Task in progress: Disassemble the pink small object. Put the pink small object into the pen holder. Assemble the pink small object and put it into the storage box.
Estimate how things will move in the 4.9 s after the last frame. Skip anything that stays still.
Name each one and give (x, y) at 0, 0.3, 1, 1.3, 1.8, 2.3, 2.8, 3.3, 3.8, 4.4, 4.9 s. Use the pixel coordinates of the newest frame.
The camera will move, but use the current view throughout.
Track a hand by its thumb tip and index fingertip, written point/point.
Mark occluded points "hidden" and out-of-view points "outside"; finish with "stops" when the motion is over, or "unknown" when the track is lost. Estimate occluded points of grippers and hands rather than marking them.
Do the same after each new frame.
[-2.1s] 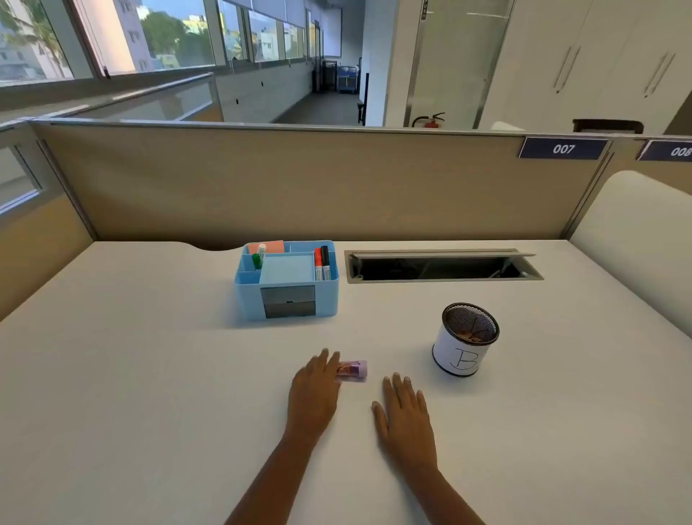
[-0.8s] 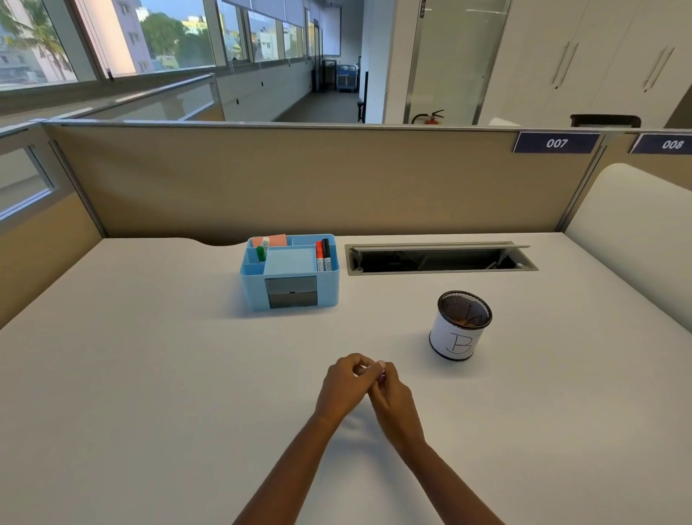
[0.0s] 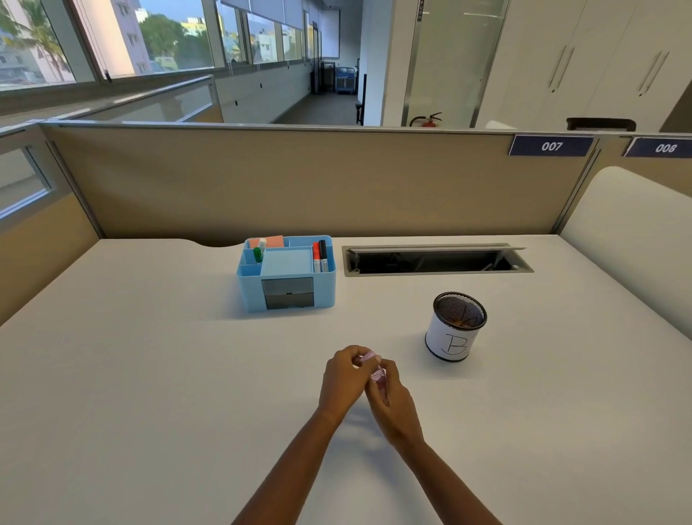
translucent pink tube: (377, 375) (383, 380) (409, 358) (451, 326) (489, 307) (477, 306) (476, 306) (479, 306) (470, 289) (387, 325) (314, 330)
small pink-purple cap: (368, 357) (353, 354) (339, 364) (334, 367) stops
left hand: (373, 349)/(367, 346) (359, 352)/(349, 337) (361, 385)/(346, 354) (403, 357)/(376, 320) (454, 349)/(418, 313) (476, 341)/(440, 304) (475, 340)/(438, 304) (475, 340)/(438, 304) (467, 344)/(429, 310) (371, 325)/(379, 324) (320, 333)/(307, 327)
right hand: (369, 374)/(369, 362) (379, 384)/(374, 376) (405, 368)/(408, 348) (445, 335)/(449, 316) (486, 315)/(487, 297) (477, 310)/(476, 295) (473, 305)/(477, 290) (476, 304)/(480, 290) (478, 291)/(486, 284) (392, 336)/(396, 335) (341, 347)/(342, 338)

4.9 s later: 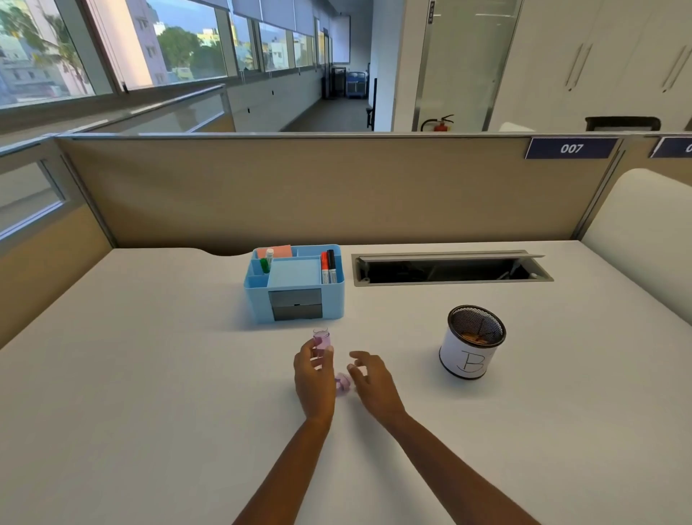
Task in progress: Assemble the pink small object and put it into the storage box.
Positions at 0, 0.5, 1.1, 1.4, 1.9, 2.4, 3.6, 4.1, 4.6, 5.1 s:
translucent pink tube: (321, 344) (317, 369) (338, 389) (336, 391) (344, 393) (348, 389) (364, 395) (357, 376) (331, 309) (304, 274)
small pink-purple cap: (343, 382) (356, 378) (354, 378) (352, 378) (356, 386) (359, 373) (364, 372) (340, 361) (313, 303) (290, 275)
left hand: (327, 348)/(314, 341) (320, 375)/(308, 361) (337, 394)/(328, 375) (338, 393)/(332, 375) (348, 395)/(340, 372) (352, 389)/(341, 374) (363, 386)/(354, 375) (351, 374)/(354, 367) (334, 420)/(313, 387) (304, 349)/(305, 373)
right hand: (349, 363)/(350, 353) (339, 379)/(346, 371) (354, 379)/(353, 363) (353, 377)/(350, 364) (359, 371)/(361, 379) (365, 369)/(361, 368) (344, 416)/(358, 371) (352, 378)/(355, 363) (323, 313)/(332, 299) (302, 281)/(307, 267)

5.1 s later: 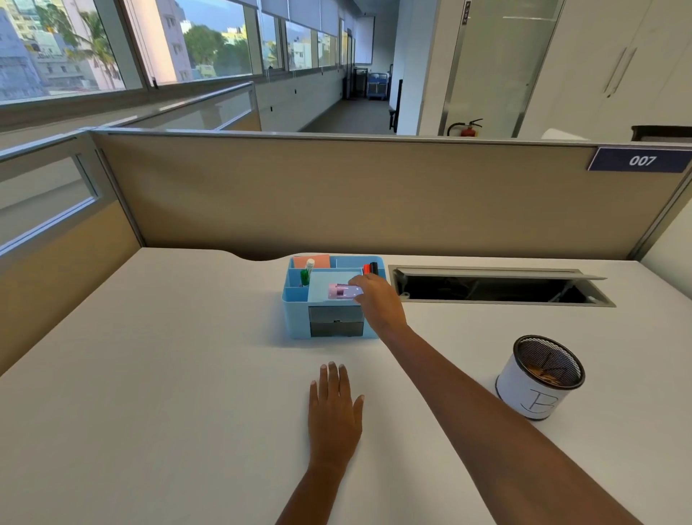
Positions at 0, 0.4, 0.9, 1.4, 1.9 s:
left hand: (353, 377)/(347, 400) (350, 376)/(344, 401) (352, 379)/(340, 399) (377, 403)/(363, 424) (392, 442)/(363, 387)
right hand: (348, 299)/(352, 283) (343, 304)/(344, 287) (361, 308)/(357, 286) (428, 394)/(436, 370) (448, 443)/(450, 398)

